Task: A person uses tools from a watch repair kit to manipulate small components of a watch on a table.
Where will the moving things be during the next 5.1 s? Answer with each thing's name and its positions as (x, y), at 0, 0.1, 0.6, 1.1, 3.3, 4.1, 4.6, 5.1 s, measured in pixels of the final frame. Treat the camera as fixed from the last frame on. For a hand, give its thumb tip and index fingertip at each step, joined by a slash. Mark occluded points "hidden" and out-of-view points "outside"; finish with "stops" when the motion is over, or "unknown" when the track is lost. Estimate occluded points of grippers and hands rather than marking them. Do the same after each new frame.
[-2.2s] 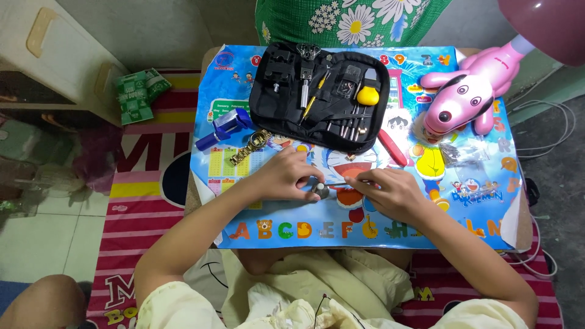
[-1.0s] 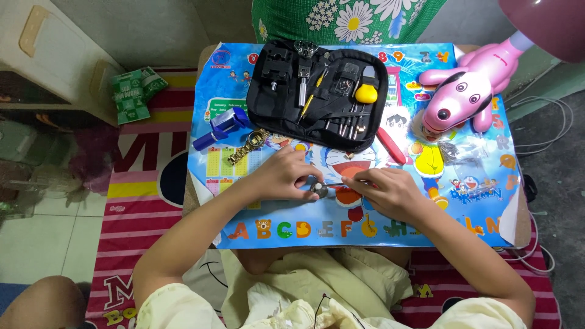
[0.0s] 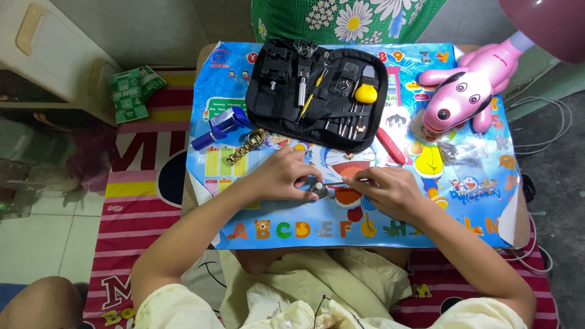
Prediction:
small watchmaker's hammer: (340, 183) (340, 184) (340, 183) (339, 185) hidden (346, 200) (342, 195) (335, 198)

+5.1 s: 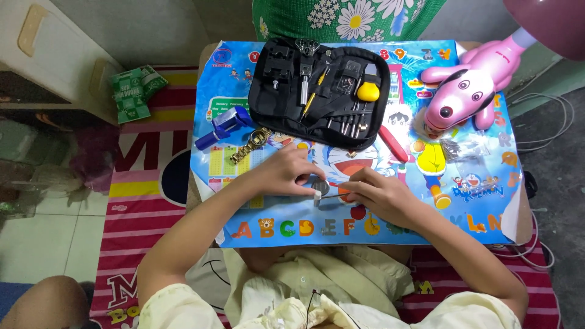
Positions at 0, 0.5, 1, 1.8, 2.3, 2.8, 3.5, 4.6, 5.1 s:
small watchmaker's hammer: (336, 195) (341, 184) stops
right hand: (349, 196)/(344, 188) (353, 186)/(350, 179) stops

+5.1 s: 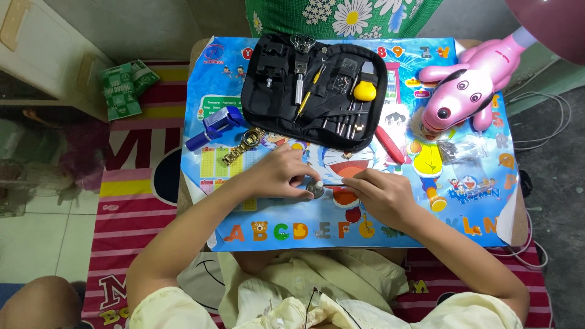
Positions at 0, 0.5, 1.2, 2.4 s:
right hand: (350, 188)/(348, 182) (350, 188)/(347, 183) (347, 188)/(345, 184) outside

